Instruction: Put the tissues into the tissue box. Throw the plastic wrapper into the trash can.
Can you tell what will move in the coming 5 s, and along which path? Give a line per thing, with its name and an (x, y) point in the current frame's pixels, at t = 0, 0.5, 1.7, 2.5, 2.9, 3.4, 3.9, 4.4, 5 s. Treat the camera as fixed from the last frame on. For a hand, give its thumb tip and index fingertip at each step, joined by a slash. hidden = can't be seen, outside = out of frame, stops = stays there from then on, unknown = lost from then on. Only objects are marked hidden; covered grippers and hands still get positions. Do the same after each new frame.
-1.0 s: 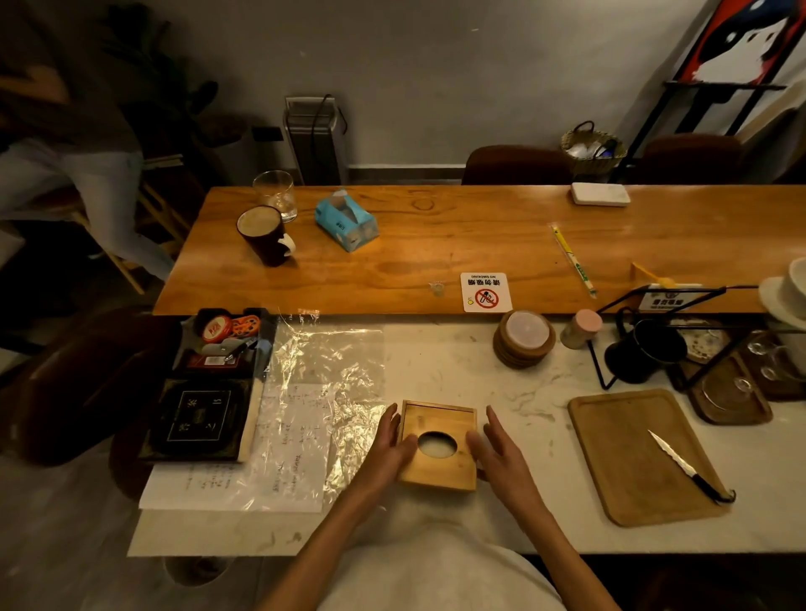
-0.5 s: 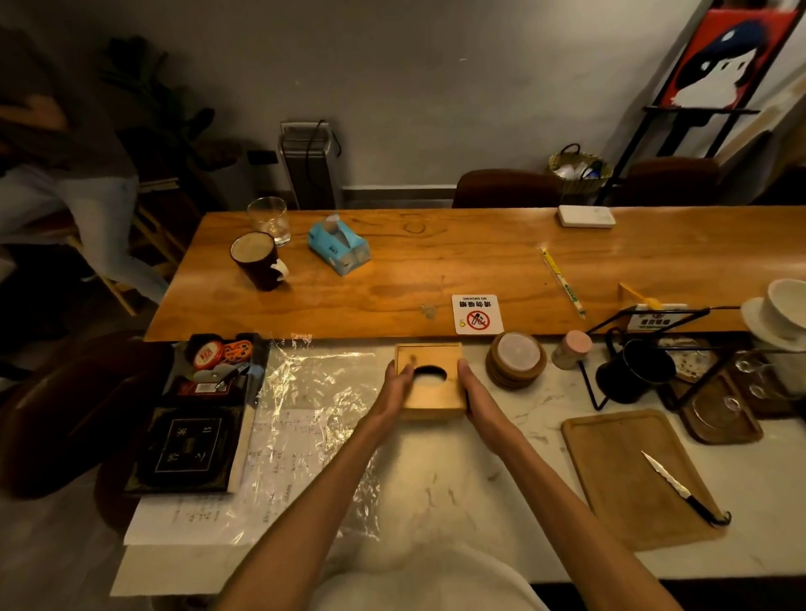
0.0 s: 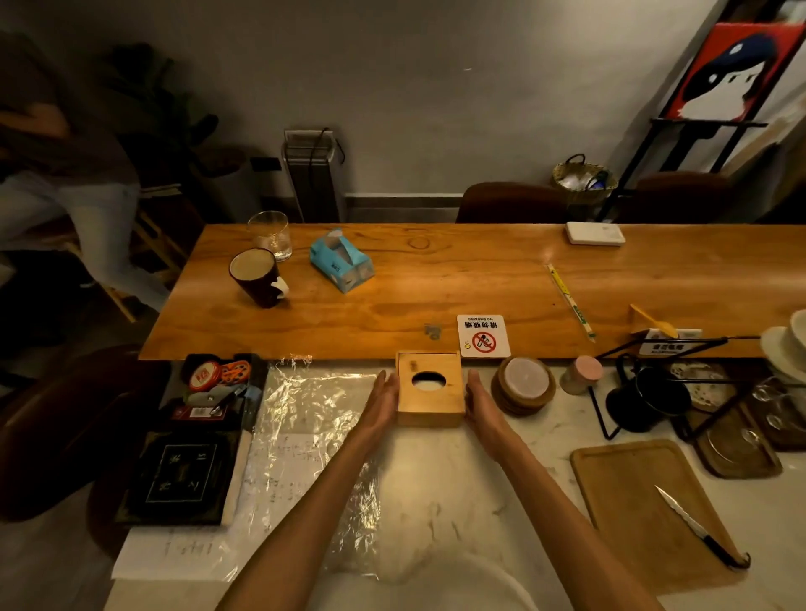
clear plastic wrapper: (320, 454) (325, 464) (403, 578) (329, 224) outside outside outside outside outside
left hand: (401, 368)/(388, 368) (280, 496)/(284, 470) (315, 571)/(310, 520) unknown
right hand: (469, 372)/(456, 374) (373, 467)/(378, 479) (484, 567)/(483, 560) unknown

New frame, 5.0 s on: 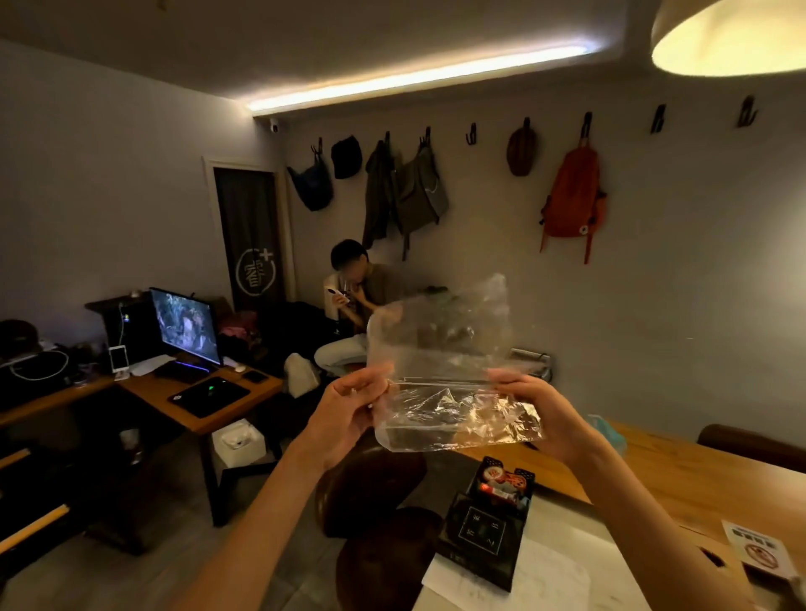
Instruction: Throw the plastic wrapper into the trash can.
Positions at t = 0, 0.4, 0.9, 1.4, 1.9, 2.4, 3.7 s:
clear plastic wrapper: (447, 378) (409, 432) (305, 513) (290, 509) (290, 493) outside outside
left hand: (383, 387)/(396, 371) (335, 406)/(373, 406) (299, 514)/(299, 503) (269, 510)/(273, 511) (241, 477)/(262, 476) outside/(283, 605) outside
right hand: (496, 393)/(482, 381) (465, 369)/(441, 374) (301, 454)/(298, 393) (312, 501)/(308, 498) (324, 488)/(311, 475) (305, 590)/(321, 578) outside

